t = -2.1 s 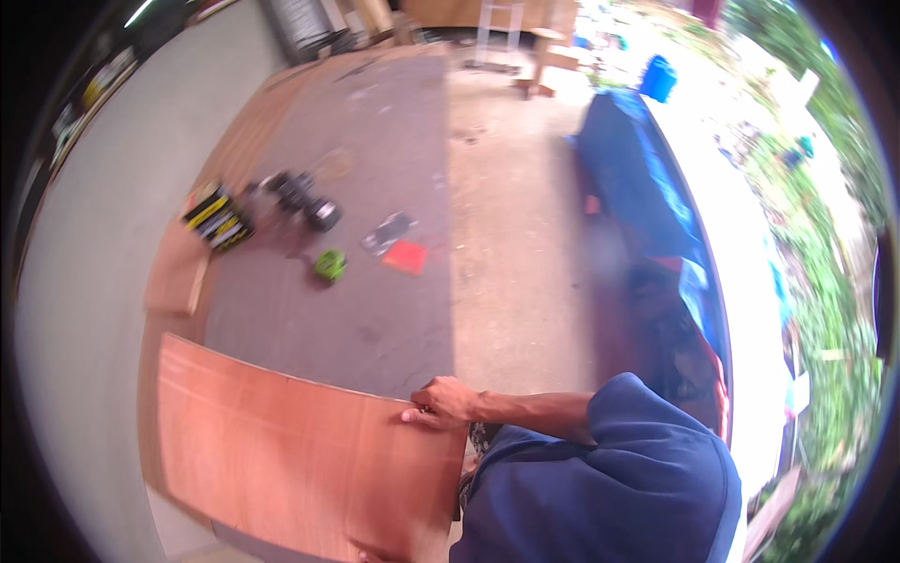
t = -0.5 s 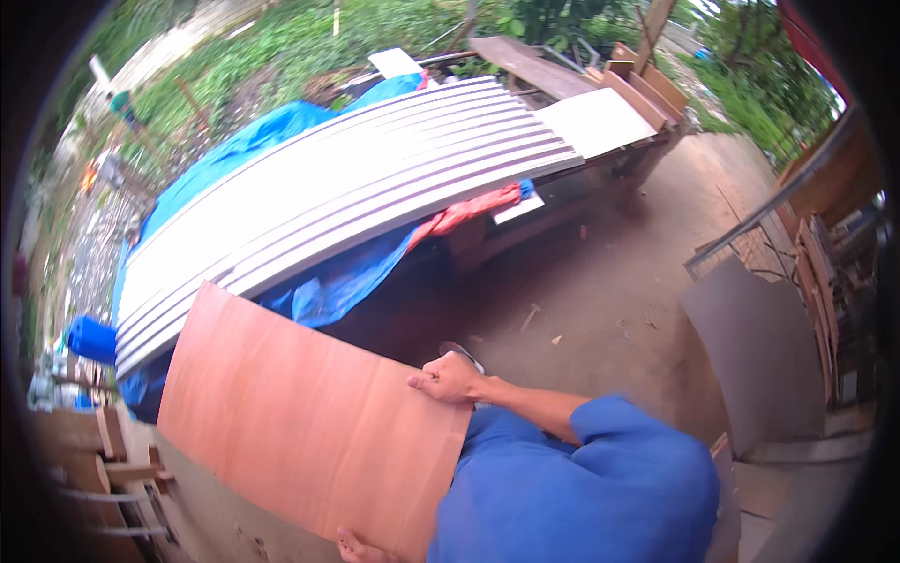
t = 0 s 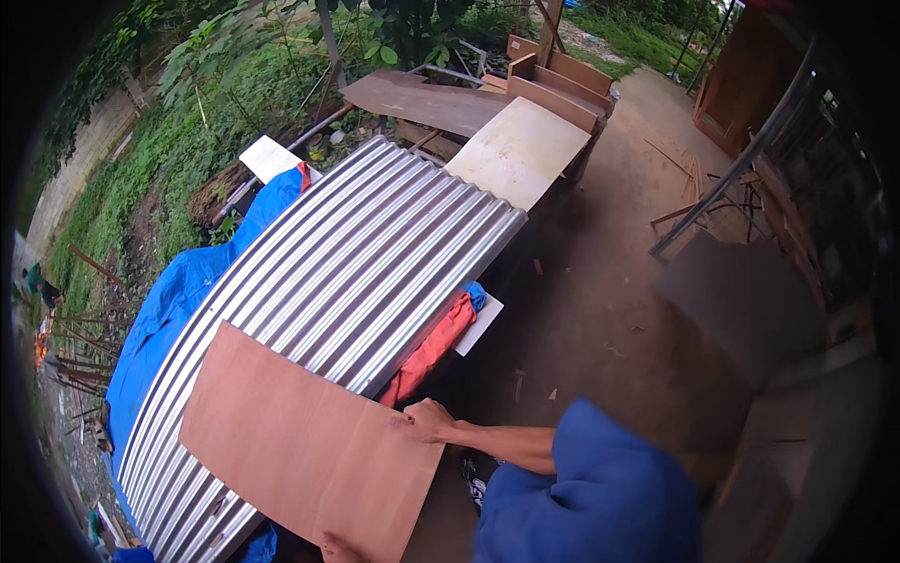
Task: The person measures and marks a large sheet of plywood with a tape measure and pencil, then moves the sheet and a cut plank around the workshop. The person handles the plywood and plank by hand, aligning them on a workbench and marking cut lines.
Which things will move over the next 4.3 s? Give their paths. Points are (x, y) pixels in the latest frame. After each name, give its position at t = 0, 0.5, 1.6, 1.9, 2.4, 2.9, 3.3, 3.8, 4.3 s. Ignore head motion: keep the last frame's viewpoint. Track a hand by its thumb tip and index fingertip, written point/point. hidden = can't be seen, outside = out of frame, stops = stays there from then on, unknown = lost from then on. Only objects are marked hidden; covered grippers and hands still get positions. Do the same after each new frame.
wide rectangular plywood panel: (312, 441) (303, 352) hidden hidden hidden hidden (708, 86) stops
left hand: (328, 534)/(329, 533) (283, 430)/(282, 452) (720, 200)/(716, 196) unknown
right hand: (389, 422)/(418, 428) (372, 362)/(392, 365) (696, 319)/(713, 308) (698, 271)/(699, 271) (687, 241)/(688, 249) (654, 218)/(650, 224) (681, 196)/(680, 201) (668, 152)/(666, 154) (709, 143)/(708, 144)

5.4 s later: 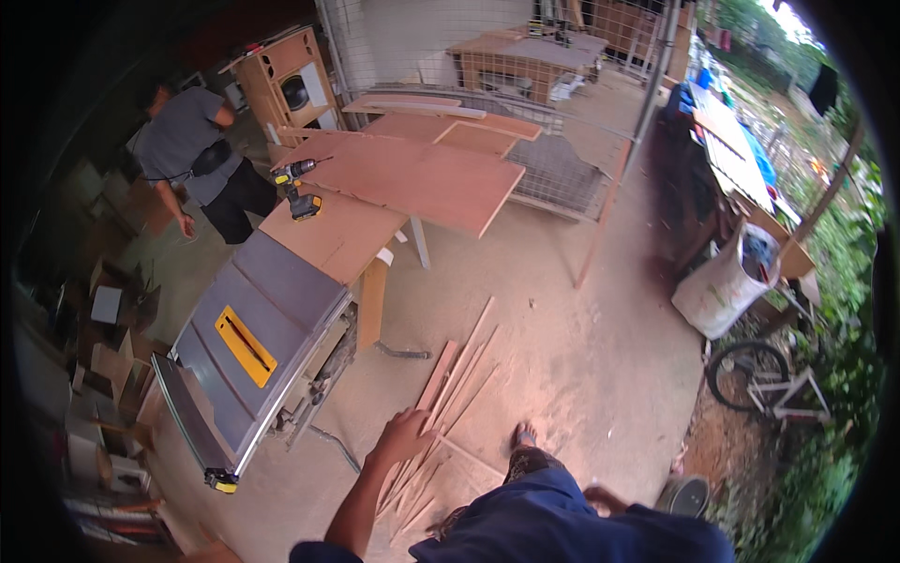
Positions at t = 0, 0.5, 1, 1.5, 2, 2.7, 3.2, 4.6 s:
long reddish plywood plank: (485, 122) (485, 122) (485, 122) (485, 122) (485, 122) (485, 122) (485, 122) (540, 130)
narrow white strip: (418, 110) (418, 110) (418, 110) (430, 114) (416, 115) (418, 139) stops
short plywood board: (408, 100) (408, 100) (408, 100) (408, 100) (411, 101) (419, 101) (389, 157) (437, 114)
left hand: (433, 435)/(425, 419) (527, 288)/(523, 286) (492, 154)/(489, 162) (471, 118)/(449, 129) (466, 133)/(451, 136) (431, 142)/(429, 159) (401, 189)/(401, 203) (488, 118)/(499, 117)
right hand: (584, 488)/(578, 491) (605, 356)/(608, 360) (559, 163)/(561, 166) (456, 105)/(460, 99) (430, 110)/(439, 119) (450, 112)/(458, 124) (455, 146)/(453, 146) (628, 124)/(641, 126)

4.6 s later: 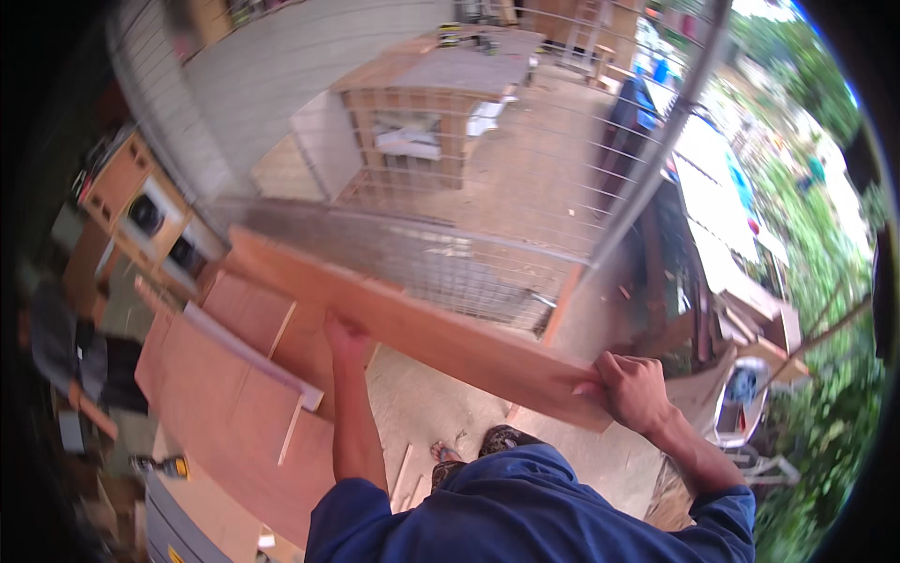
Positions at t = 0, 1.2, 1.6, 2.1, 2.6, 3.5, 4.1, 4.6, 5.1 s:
long reddish plywood plank: (415, 331) (716, 190) (644, 175) (594, 130) (539, 97) (480, 75) stops
left hand: (332, 301)/(351, 288) (749, 213)/(744, 211) (609, 139)/(608, 140) (562, 111)/(550, 114) (516, 94)/(503, 94) (506, 104)/(502, 112) (494, 110)/(495, 115) (458, 114)/(458, 121) (471, 97)/(463, 97)
right hand: (577, 390)/(606, 379) (687, 404)/(690, 405) (738, 282)/(749, 282) (687, 172)/(693, 173) (624, 110)/(625, 114) (537, 86)/(540, 91) (522, 81)/(524, 86) (519, 79)/(522, 84) (522, 85)/(527, 91)

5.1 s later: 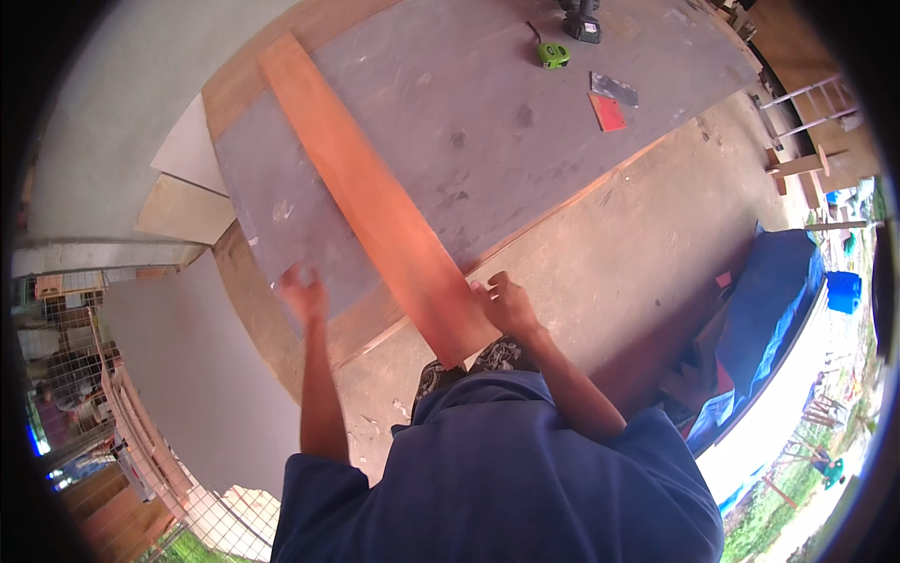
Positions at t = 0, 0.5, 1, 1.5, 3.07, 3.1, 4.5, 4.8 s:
long reddish plywood plank: (366, 197) (380, 185) (387, 179) (390, 182) (399, 189) (402, 191) (392, 189) (391, 190)
left hand: (313, 267)/(296, 264) (384, 241)/(364, 218) stops
right hand: (476, 279)/(493, 284) (482, 289)/(494, 296) (480, 282)/(487, 289) (480, 277)/(477, 271) (482, 282)/(480, 272) (482, 282)/(481, 271) (482, 279)/(482, 264) (480, 279)/(480, 264)

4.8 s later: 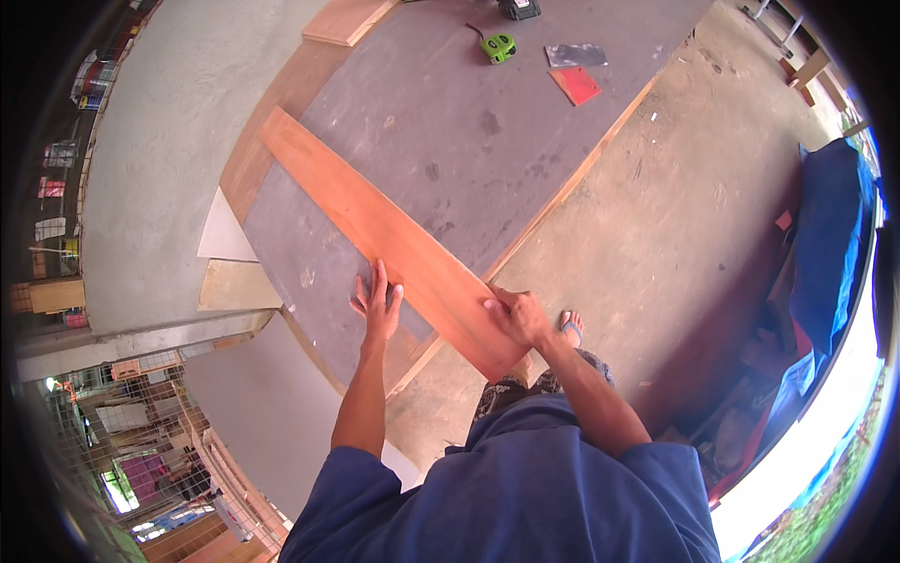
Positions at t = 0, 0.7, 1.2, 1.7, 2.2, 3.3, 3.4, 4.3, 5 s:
long reddish plywood plank: (387, 239) (387, 240) (386, 239) (387, 239) hidden (402, 249) (401, 247) (386, 236) (386, 236)
right hand: (488, 303)/(489, 286) (489, 303)/(490, 286) (495, 290)/(496, 287) (507, 266)/(510, 289) (507, 267)/(508, 286) (489, 320)/(499, 286) (484, 317)/(494, 281) (550, 277)/(538, 298) (531, 284)/(523, 295)

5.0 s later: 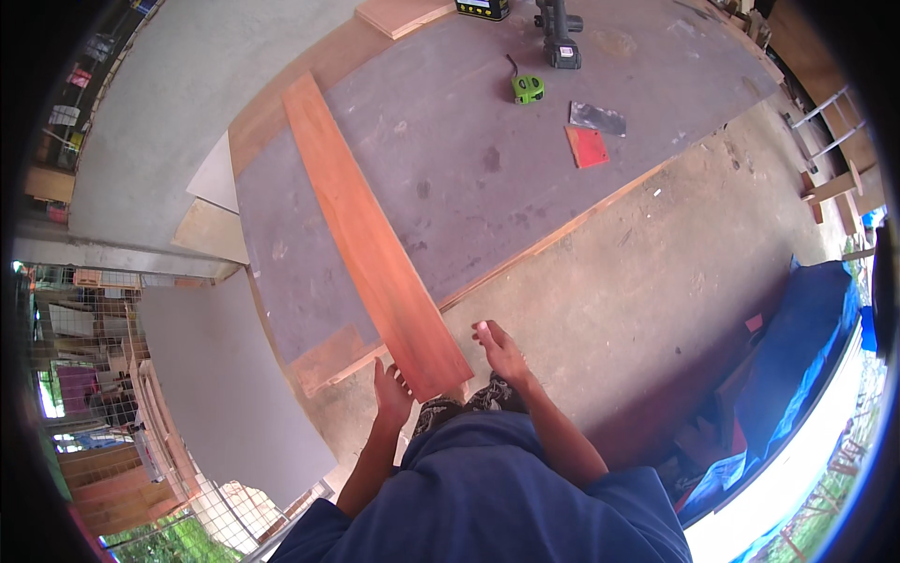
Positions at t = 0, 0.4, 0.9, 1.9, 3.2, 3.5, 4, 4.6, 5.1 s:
left hand: (381, 360)/(405, 359) (391, 354)/(406, 345) (390, 354)/(406, 346) (392, 353)/(404, 349) (342, 256)/(325, 238) (349, 255)/(329, 232) (355, 261)/(337, 231) (365, 262)/(342, 242) (367, 263)/(347, 241)
right hand: (483, 321)/(473, 329) (457, 323)/(453, 329) (443, 332)/(452, 328) (437, 343)/(448, 310) (446, 354)/(457, 329) (443, 353)/(453, 326) (442, 353)/(452, 323) stops

